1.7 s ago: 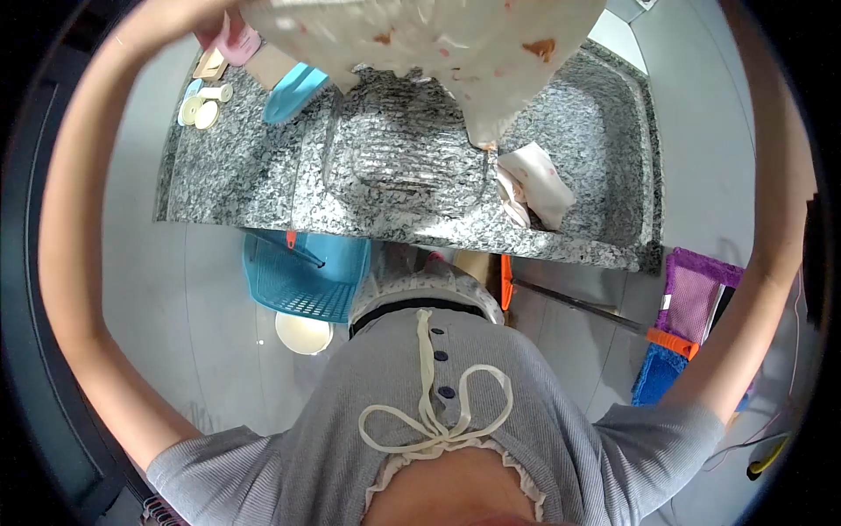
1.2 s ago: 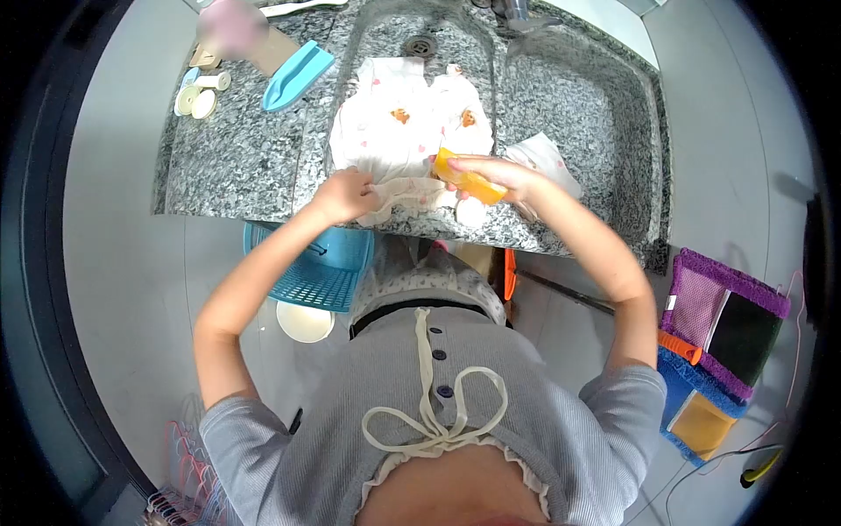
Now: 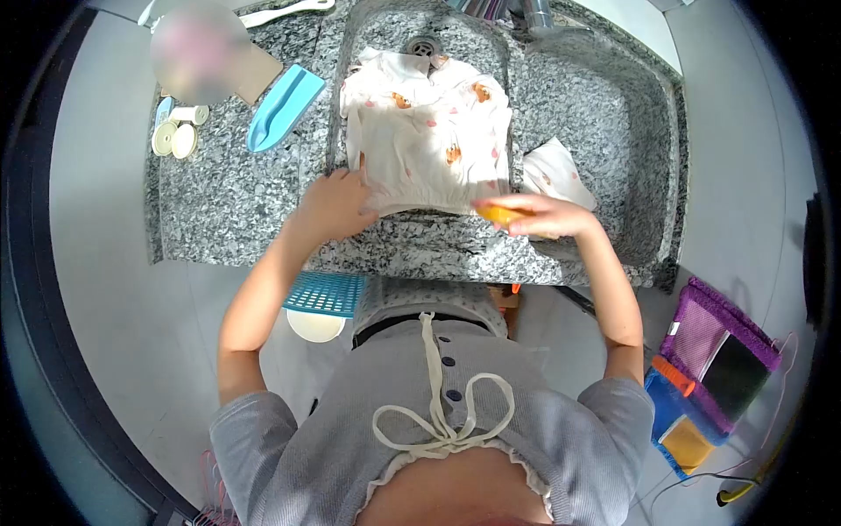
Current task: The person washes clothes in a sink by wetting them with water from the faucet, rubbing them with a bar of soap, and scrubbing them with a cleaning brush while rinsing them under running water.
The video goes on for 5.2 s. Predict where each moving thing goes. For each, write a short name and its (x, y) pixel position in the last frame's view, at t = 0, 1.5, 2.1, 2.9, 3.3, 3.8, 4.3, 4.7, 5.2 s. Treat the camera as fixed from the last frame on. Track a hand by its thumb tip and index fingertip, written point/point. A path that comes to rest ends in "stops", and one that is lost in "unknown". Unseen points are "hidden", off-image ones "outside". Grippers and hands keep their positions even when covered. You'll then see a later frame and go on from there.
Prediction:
yellow soap bar: (503, 213) (541, 226) (487, 205) (471, 196) (477, 201) (470, 203) (481, 163) (375, 191) (376, 191)
left hand: (364, 202)/(362, 192) (376, 67)/(376, 64) (208, 234)/(209, 228) (236, 271)/(238, 263) (236, 273)/(228, 256) (212, 285)/(225, 266) (206, 307)/(211, 297) (361, 229)/(355, 215) (367, 222)/(361, 214)
right hand: (506, 230)/(474, 196) (534, 231)/(519, 189) (480, 211)/(458, 167) (464, 201)/(439, 166) (467, 206)/(444, 165) (459, 207)/(437, 169) (463, 165)/(456, 133) (375, 213)/(366, 176) (375, 210)/(366, 182)

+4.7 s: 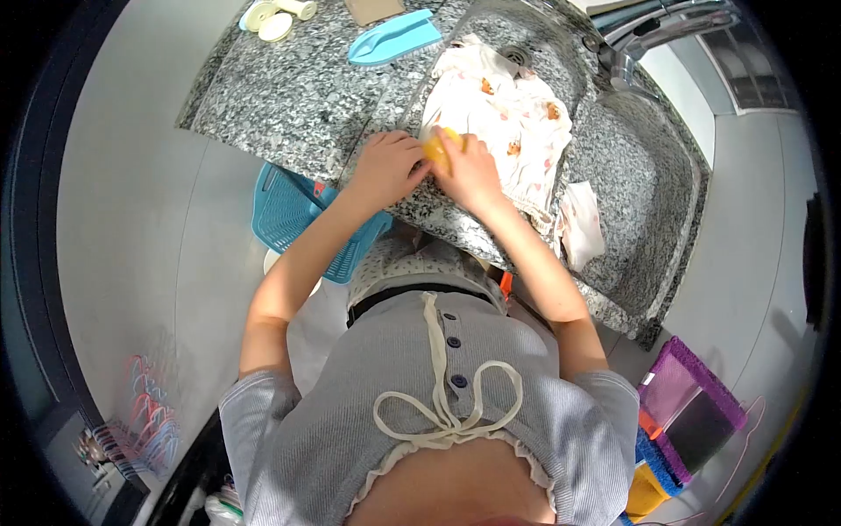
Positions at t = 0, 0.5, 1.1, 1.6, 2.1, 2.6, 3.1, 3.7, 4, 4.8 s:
white bear-print shorts: (499, 118) (497, 124) (492, 127) (485, 125) (478, 127) (477, 134) (485, 133) (489, 135) (490, 141) (484, 142)
yellow soap bar: (444, 145) (445, 144) (516, 177) (538, 158) (524, 122) (501, 129) (466, 132) (444, 133) (474, 66) (457, 76)
left hand: (422, 169)/(421, 155) (425, 168)/(422, 159) (402, 163)/(399, 159) (495, 209)/(496, 196) (496, 224)/(498, 220) (502, 232)/(501, 225) (503, 233)/(506, 216) (499, 244)/(513, 229) (498, 219)/(508, 207) (432, 191)/(432, 185)
right hand: (436, 164)/(442, 128) (435, 162)/(438, 134) (502, 189)/(509, 169) (522, 174)/(530, 147) (510, 138)/(512, 111) (492, 148)/(492, 116) (463, 149)/(457, 117) (439, 150)/(439, 119) (460, 82)/(467, 56) (454, 80)/(459, 58)

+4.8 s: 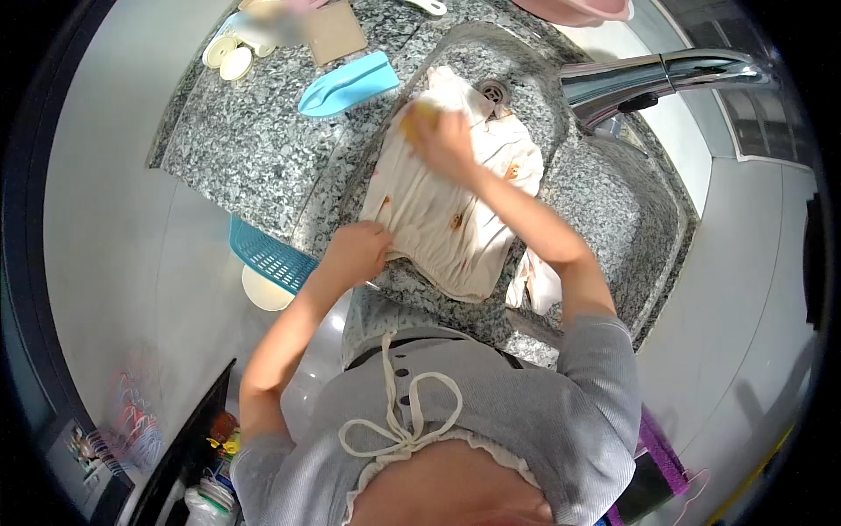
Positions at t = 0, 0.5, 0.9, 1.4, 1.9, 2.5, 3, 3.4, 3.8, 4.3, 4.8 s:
yellow soap bar: (420, 121) (472, 116) (506, 150) (492, 134) (460, 178) (476, 146) (450, 50) (328, 29) (343, 31) stops
left hand: (381, 252)/(381, 246) (388, 250)/(376, 243) (478, 192)/(474, 176) (402, 169)/(401, 158) (448, 240)/(453, 230) (435, 269)/(430, 265) (439, 272)/(431, 268) (439, 269)/(430, 265) (438, 266)/(430, 260) (427, 226)/(440, 198) (379, 262)/(382, 245)
right hand: (419, 123)/(426, 98) (458, 130)/(460, 109) (491, 163)/(500, 137) (472, 152)/(479, 137) (458, 184)/(459, 158) (464, 165)/(468, 142) (435, 64)/(445, 29) (344, 46)/(320, 7) (430, 70)/(431, 48) (486, 149)/(501, 124) (342, 120)/(331, 77)

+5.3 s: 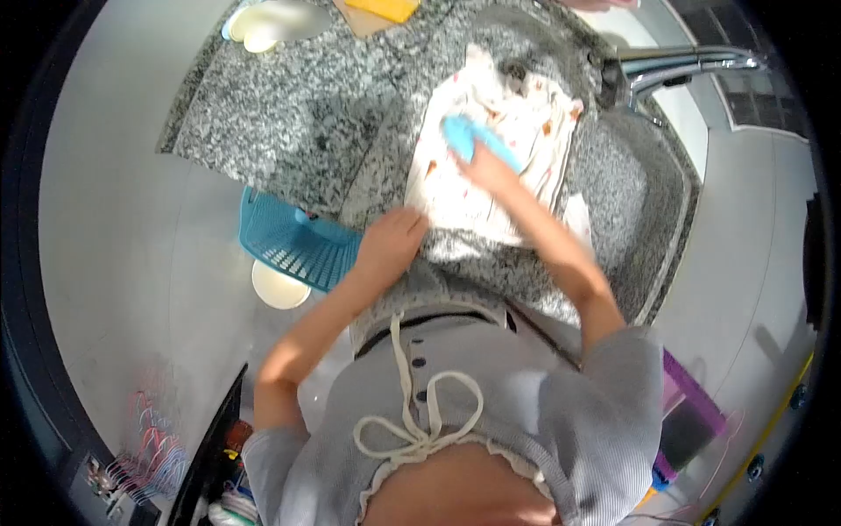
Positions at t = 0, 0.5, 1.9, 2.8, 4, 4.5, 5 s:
white bear-print shorts: (489, 151) (489, 151) (501, 127) (506, 122) (511, 119) (513, 128) (514, 129)
light blue scrub brush: (478, 142) (527, 91) (496, 121) (491, 152) (537, 146) (498, 156) (485, 164)
left hand: (416, 236)/(421, 224) (421, 220)/(430, 212) (429, 199)/(437, 186) (396, 176)/(403, 159) (464, 177)/(471, 169) (423, 176)/(429, 175) (416, 157)/(418, 157)
right hand: (449, 154)/(466, 134) (499, 93)/(521, 77) (461, 130)/(484, 100) (465, 153)/(484, 128) (505, 143)/(529, 125) (482, 162)/(503, 137) (472, 176)/(496, 151)

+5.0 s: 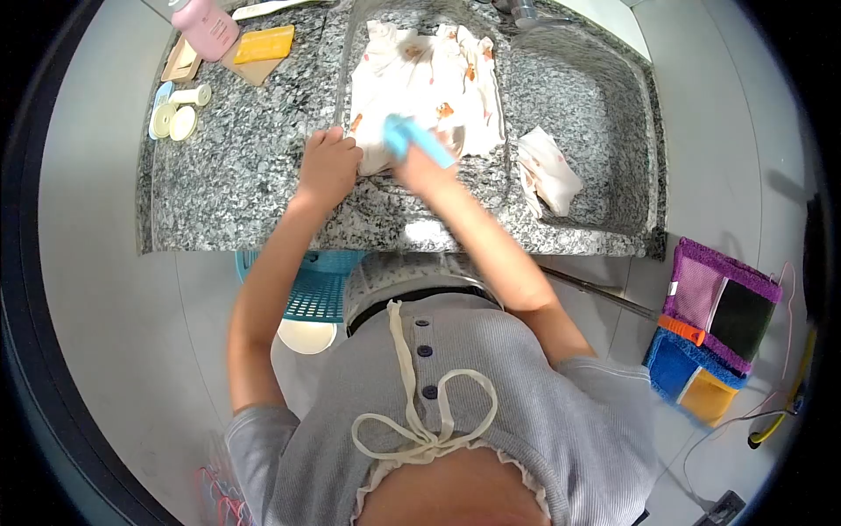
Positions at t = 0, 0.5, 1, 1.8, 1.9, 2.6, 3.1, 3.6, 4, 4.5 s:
light blue scrub brush: (417, 139) (479, 99) (482, 132) (431, 139) (476, 123) (515, 100) (461, 109) (445, 140) (456, 93) (449, 96)
left hand: (345, 162)/(349, 162) (399, 168)/(410, 150) (387, 156)/(393, 148) (387, 163)/(392, 155) (384, 163)/(390, 155) (430, 176)/(437, 159) (436, 192)/(444, 181) (442, 204)/(456, 191) (441, 205)/(453, 187) (450, 210)/(459, 191)
right hand: (406, 156)/(419, 122) (445, 108)/(468, 82) (457, 146)/(469, 118) (430, 142)/(442, 114) (449, 133)/(464, 110) (483, 105)/(502, 84) (444, 132)/(446, 98) (430, 132)/(421, 107) (445, 101)/(434, 76) (436, 114)/(428, 92)

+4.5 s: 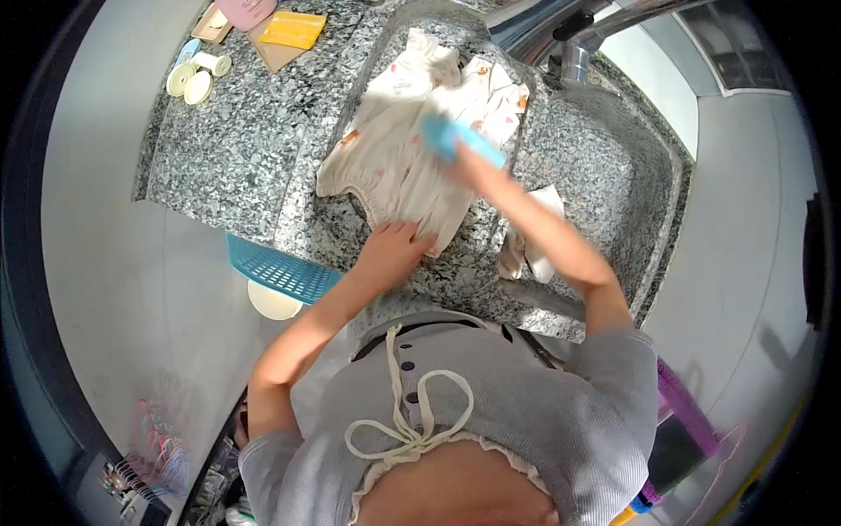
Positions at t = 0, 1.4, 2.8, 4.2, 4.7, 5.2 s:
white bear-print shorts: (418, 139) (414, 146) (424, 150) (437, 168) (435, 163) (433, 152)
light blue scrub brush: (460, 139) (458, 120) (447, 93) (477, 96) (415, 109) (401, 184)
left hand: (418, 256)/(433, 241) (435, 208)/(411, 191) (413, 240)/(424, 226) (415, 263)/(425, 252) (397, 261)/(405, 247) (396, 261)/(407, 245)
right hand: (440, 154)/(439, 129) (451, 147)/(449, 112) (423, 118)/(432, 91) (458, 124)/(473, 96) (398, 141)/(398, 108) (394, 169)/(381, 136)

